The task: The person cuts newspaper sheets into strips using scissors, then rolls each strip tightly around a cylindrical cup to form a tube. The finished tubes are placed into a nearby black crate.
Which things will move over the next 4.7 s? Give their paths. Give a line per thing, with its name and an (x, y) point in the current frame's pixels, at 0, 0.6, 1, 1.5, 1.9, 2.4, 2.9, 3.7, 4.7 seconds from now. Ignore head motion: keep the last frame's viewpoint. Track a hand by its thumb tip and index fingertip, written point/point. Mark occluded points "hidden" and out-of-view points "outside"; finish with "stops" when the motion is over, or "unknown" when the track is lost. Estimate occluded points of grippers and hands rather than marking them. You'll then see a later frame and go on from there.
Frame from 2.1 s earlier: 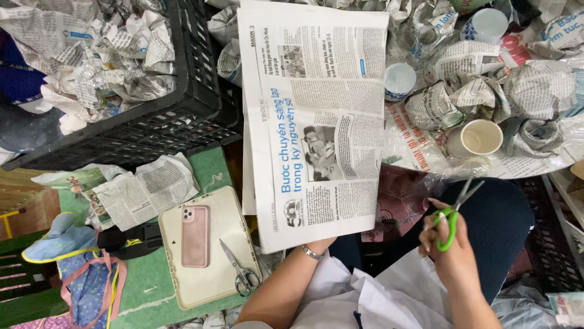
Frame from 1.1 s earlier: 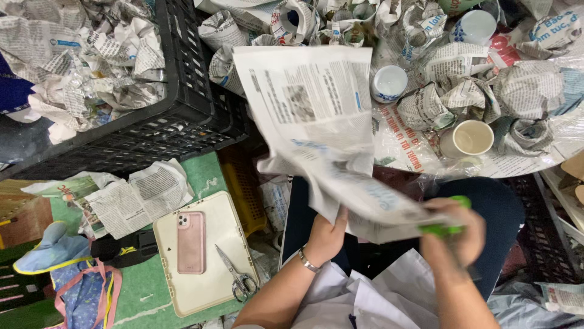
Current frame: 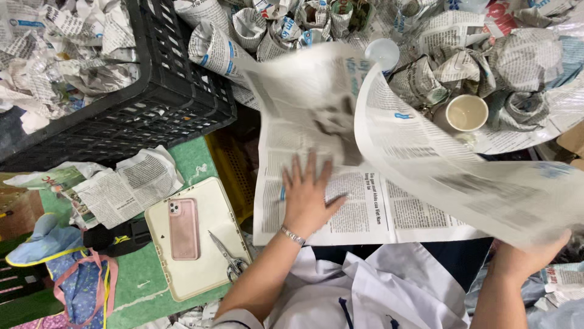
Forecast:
green-handled scissors: hidden (527, 184) (473, 259) (424, 280) (433, 263) (425, 239) (420, 265) (456, 131) (453, 165)
newspaper sheet: (383, 160) (381, 152) (378, 160) (381, 161) (293, 185) (302, 180) (290, 174) (359, 145) (338, 166)
left hand: (347, 200)/(328, 158) (361, 170)/(365, 147) (360, 164)/(359, 128) (358, 162)/(348, 121) (356, 172)/(348, 142) (358, 176)/(347, 139) (362, 181)/(349, 138) (376, 198)/(368, 140) (321, 199)/(322, 144)
right hand: (511, 213)/(557, 210) (511, 183)/(549, 170) (457, 262)/(485, 242) (417, 290)/(419, 277) (433, 280)/(444, 249) (418, 258)/(436, 222) (405, 283)/(421, 252) (435, 160)/(455, 127) (445, 169)/(468, 136)

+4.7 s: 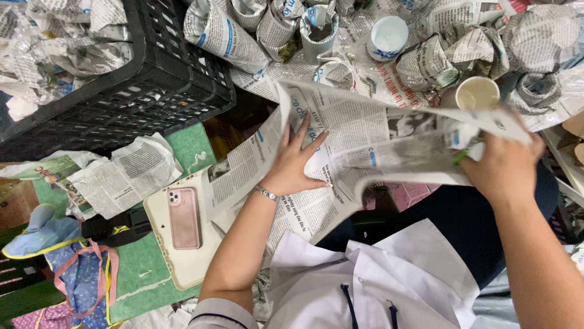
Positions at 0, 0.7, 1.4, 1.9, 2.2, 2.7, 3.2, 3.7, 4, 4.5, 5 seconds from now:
green-handled scissors: (465, 154) (426, 182) (370, 246) (365, 246) (363, 249) (350, 234) (350, 232) (349, 228) (350, 228) (348, 223) (352, 223)
newspaper sheet: (347, 155) (326, 150) (337, 150) (335, 145) (329, 145) (332, 149) (329, 147) (324, 145) (320, 139) stops
left hand: (329, 188)/(330, 132) (324, 179)/(321, 127) (312, 171)/(303, 111) (307, 170)/(299, 114) (314, 184)/(304, 147) (326, 189)/(306, 137) (324, 194)/(303, 136) (324, 194)/(303, 138) (321, 195)/(304, 141) (318, 182)/(305, 142) (321, 194)/(304, 143)
right hand: (457, 158)/(482, 123) (423, 201)/(435, 178) (372, 256)/(365, 248) (360, 249)/(352, 246) (357, 254)/(352, 251) (349, 242)/(340, 239) (348, 245)/(341, 237) (347, 241)/(340, 233) (344, 233)/(339, 228) (343, 229)/(336, 220) (342, 219)/(338, 217)

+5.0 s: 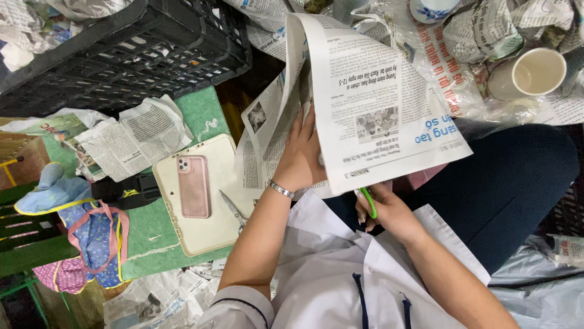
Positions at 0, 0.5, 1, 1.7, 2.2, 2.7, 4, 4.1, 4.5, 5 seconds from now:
green-handled scissors: (368, 200) (384, 207) (444, 121) (375, 140) outside outside (359, 192) (359, 189) (359, 184) (359, 180)
newspaper sheet: (347, 110) (342, 109) (335, 108) (336, 109) (357, 84) (356, 88) (342, 98) (329, 99) stops
left hand: (339, 168)/(326, 112) (341, 169)/(327, 115) (346, 177)/(327, 112) (345, 178)/(324, 114) (343, 185)/(326, 118) (342, 187)/(327, 121) (343, 185)/(325, 120) stops
right hand: (359, 196)/(354, 193) (376, 216)/(377, 197) (422, 131)/(425, 119) (363, 143)/(376, 116) outside (521, 3)/outside (355, 206)/(351, 191) (355, 202)/(352, 187) (355, 200)/(352, 186) (356, 197)/(352, 184)

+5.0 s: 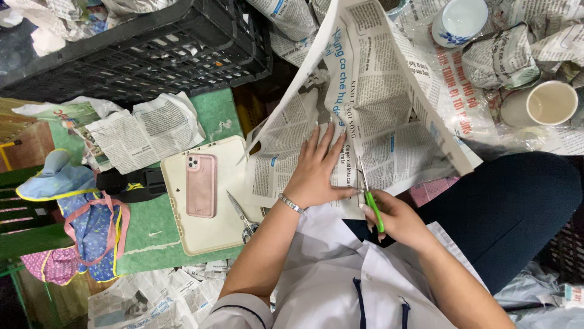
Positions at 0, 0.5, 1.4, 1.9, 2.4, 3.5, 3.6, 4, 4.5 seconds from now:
green-handled scissors: (368, 194) (367, 184) (367, 172) (366, 160) (366, 150) (370, 153) (371, 154) (373, 152) (371, 148)
newspaper sheet: (351, 114) (351, 113) (364, 110) (362, 107) (361, 109) (353, 129) (352, 133) (364, 125) (363, 124)
left hand: (355, 196)/(344, 134) (355, 198)/(348, 137) (356, 197)/(348, 136) (355, 198)/(346, 137) (356, 199)/(347, 140) (357, 207)/(348, 155) (356, 188)/(347, 144) (361, 164)/(346, 120) (362, 170)/(344, 125)
right hand: (364, 211)/(361, 198) (363, 200)/(362, 189) (362, 187)/(359, 181) (361, 172)/(359, 167) (360, 161)/(359, 158) (360, 161)/(365, 167) (362, 163)/(367, 166) (366, 162)/(369, 164) (363, 161)/(366, 154)

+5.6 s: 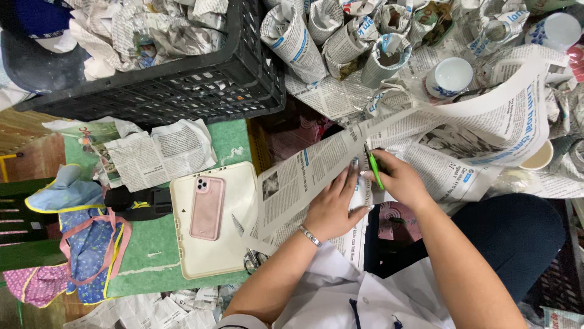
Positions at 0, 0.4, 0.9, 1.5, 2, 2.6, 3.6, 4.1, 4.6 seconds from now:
green-handled scissors: (372, 160) (374, 156) (370, 150) (381, 146) (428, 97) outside (527, 105) (439, 92) (451, 40)
newspaper sheet: (365, 155) (366, 152) (363, 152) (357, 155) (312, 195) (327, 183) (319, 184) (309, 204) (322, 193)
newspaper half sheet: hidden hidden hidden hidden (487, 96) (529, 39) outside (460, 20) outside
left hand: (367, 210)/(353, 167) (369, 214)/(357, 171) (370, 216)/(358, 174) (370, 222)/(363, 179) (370, 229)/(368, 191) (370, 229)/(363, 191) (377, 228)/(380, 199) (379, 233)/(384, 200) (379, 226)/(385, 203)
right hand: (366, 175)/(370, 154) (369, 174)/(369, 150) (366, 169)/(367, 141) (378, 154)/(376, 130) (411, 103)/(432, 68) (580, 21)/outside (521, 112)/(548, 76) (442, 106)/(501, 28) (453, 53)/outside

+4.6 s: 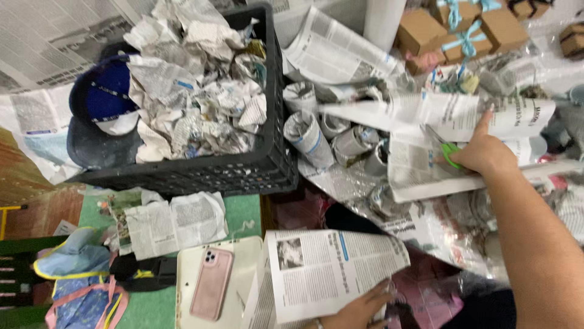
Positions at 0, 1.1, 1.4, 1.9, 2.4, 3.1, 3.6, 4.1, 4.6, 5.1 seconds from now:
green-handled scissors: (445, 148) (418, 272) (407, 301) (457, 245) outside outside outside outside outside (428, 305)
newspaper sheet: (324, 274) (303, 258) (322, 278) (398, 299) (361, 245) (343, 254) (350, 267) (345, 255) (348, 264) (375, 254)
newspaper half sheet: (447, 137) (372, 202) (372, 202) (372, 202) (372, 202) (372, 202) hidden hidden hidden hidden
left hand: (381, 319)/(387, 293) (357, 282)/(350, 249) (358, 291)/(355, 261) (357, 313)/(370, 287) (370, 292)/(357, 261) (360, 295)/(359, 269) (358, 305)/(360, 291) (363, 306)/(361, 285) (361, 305)/(365, 289) (361, 307)/(366, 275)
right hand: (448, 159)/(497, 107) (388, 275)/(405, 253) (378, 306)/(395, 293) (458, 256)/(451, 233) outside/(397, 318) outside outside outside outside (416, 303)/(444, 280)

